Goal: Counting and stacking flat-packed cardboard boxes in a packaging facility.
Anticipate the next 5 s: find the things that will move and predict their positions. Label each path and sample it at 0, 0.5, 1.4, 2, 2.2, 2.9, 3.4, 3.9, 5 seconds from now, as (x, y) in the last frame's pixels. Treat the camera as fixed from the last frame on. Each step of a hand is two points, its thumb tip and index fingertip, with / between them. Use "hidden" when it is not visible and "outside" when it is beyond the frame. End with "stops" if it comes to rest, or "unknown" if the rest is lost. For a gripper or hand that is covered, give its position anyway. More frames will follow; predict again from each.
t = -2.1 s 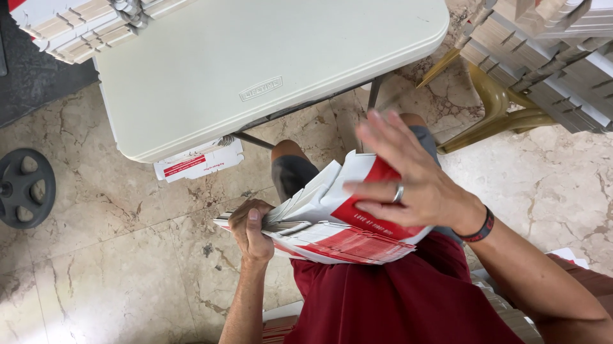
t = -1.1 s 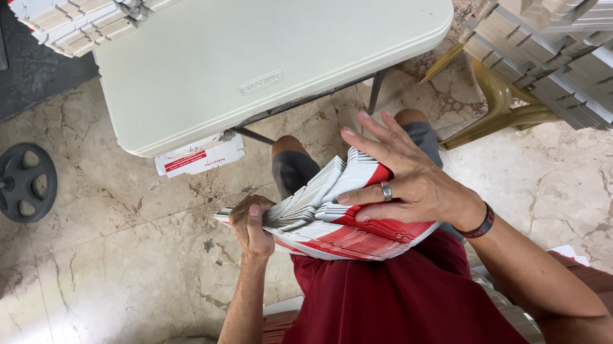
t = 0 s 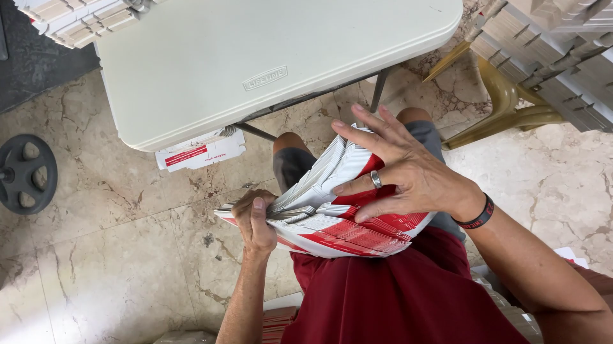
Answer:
right hand: (355, 220)/(336, 193) (344, 239)/(328, 195) (344, 238)/(328, 204) (343, 202)/(340, 197) (336, 207)/(315, 202) (338, 220)/(322, 202) (337, 211)/(315, 202) (332, 225)/(315, 209) (336, 217)/(317, 215)

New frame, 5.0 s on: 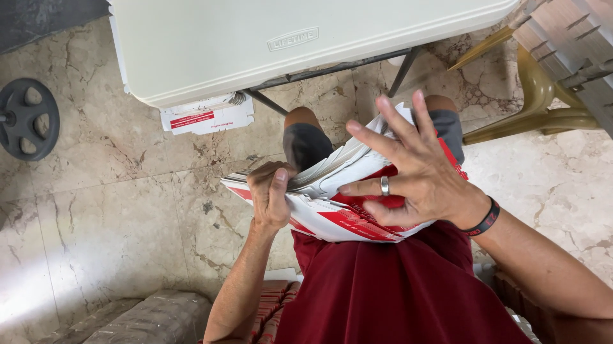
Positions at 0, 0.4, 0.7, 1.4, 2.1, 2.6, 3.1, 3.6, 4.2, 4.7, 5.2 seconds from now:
bundle of red and white flat boxes: (337, 189) (336, 190) (336, 189) (338, 190) (337, 206) outside outside outside outside outside outside
red and white flat box sheet: hidden hidden hidden hidden outside outside outside outside (231, 95) outside outside
left hand: (280, 172)/(296, 186) (280, 175)/(297, 188) (280, 174)/(299, 188) (280, 175)/(298, 187) (344, 177)/(307, 163) outside outside outside (96, 60)/(87, 41) (112, 19)/(63, 0) (214, 82)/(161, 14)
right hand: (356, 196)/(337, 191) (344, 216)/(335, 191) (347, 213)/(337, 192) (347, 199)/(339, 193) (411, 204)/(447, 155) outside (543, 45)/(557, 36) (435, 152)/(439, 141) (407, 103)/(411, 62) outside outside

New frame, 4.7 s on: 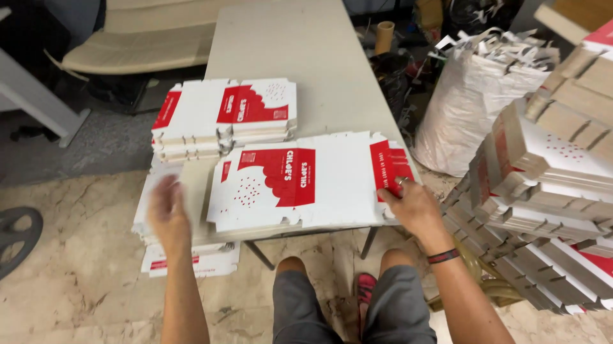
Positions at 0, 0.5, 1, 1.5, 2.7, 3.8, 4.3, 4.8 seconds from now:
bundle of red and white flat boxes: (311, 186) (311, 188) (318, 189) (332, 187) (344, 185) stops
left hand: (183, 193)/(160, 181) (238, 236)/(213, 193) (237, 215)/(214, 192) (272, 188)/(242, 171) (174, 110)/(156, 116) (177, 122)/(150, 124) (176, 122)/(148, 125) (176, 119)/(147, 114)
right hand: (378, 194)/(393, 184) (385, 194)/(390, 184) (386, 192)/(392, 194) (396, 167)/(412, 172) unknown

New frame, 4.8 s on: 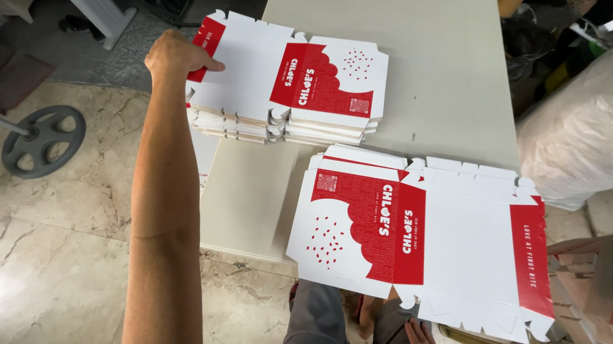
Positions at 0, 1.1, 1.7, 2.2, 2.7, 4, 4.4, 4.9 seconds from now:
bundle of red and white flat boxes: (283, 75) (292, 77) (278, 73) (311, 119) (439, 282) (453, 203) (443, 215) (541, 332)
left hand: (222, 71)/(187, 55) (214, 68)/(202, 72) (201, 50)/(196, 55) (267, 135)/(272, 113) unknown
right hand: (396, 339)/(402, 318) outside/(407, 330) unknown

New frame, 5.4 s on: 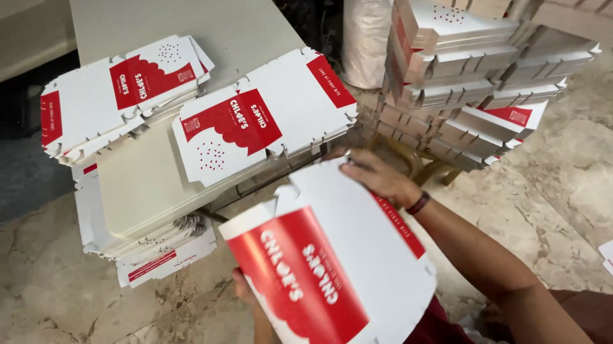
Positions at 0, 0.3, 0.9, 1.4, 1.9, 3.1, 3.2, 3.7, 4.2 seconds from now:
bundle of red and white flat boxes: (330, 253) (311, 265) (318, 255) (327, 253) (324, 242) (320, 245) (320, 246) (316, 245) (315, 242)
left hand: (240, 271)/(263, 238) (253, 277)/(250, 264) (254, 213)/(269, 223) (245, 228)/(268, 252) (243, 232)/(265, 258) (244, 235)/(264, 259) (244, 235)/(265, 260) (247, 236)/(261, 259) (247, 234)/(262, 254)
right hand: (340, 165)/(336, 164) (297, 197)/(314, 196) (282, 231)/(300, 213) (340, 234)/(344, 237) (334, 206)/(315, 191) (335, 246)/(313, 220) (332, 244)/(314, 222) (329, 220)/(309, 215) (326, 244)/(309, 213)

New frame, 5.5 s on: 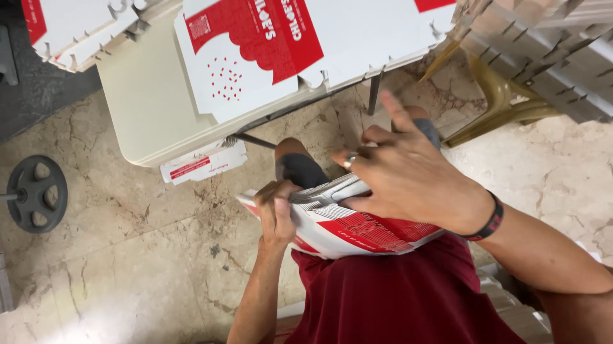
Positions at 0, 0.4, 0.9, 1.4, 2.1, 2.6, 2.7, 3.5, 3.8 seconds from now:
bundle of red and white flat boxes: (316, 34) (316, 34) (316, 34) (300, 21) (279, 4) outside outside outside outside
bundle of red and white flat boxes: (345, 220) (346, 226) (361, 221) (328, 34) hidden hidden hidden hidden hidden
thin bunch of red and white flat boxes: hidden hidden (324, 252) outside outside stops
left hand: (282, 195)/(300, 196) (323, 231)/(320, 191) (287, 282)/(282, 281) outside (186, 69)/(166, 74) (228, 22)/(217, 53) (244, 27)/(243, 55) (158, 15)/outside (161, 21)/outside
right hand: (351, 200)/(347, 163) (357, 207)/(352, 180) (378, 217)/(410, 189) outside outside outside outside outside outside

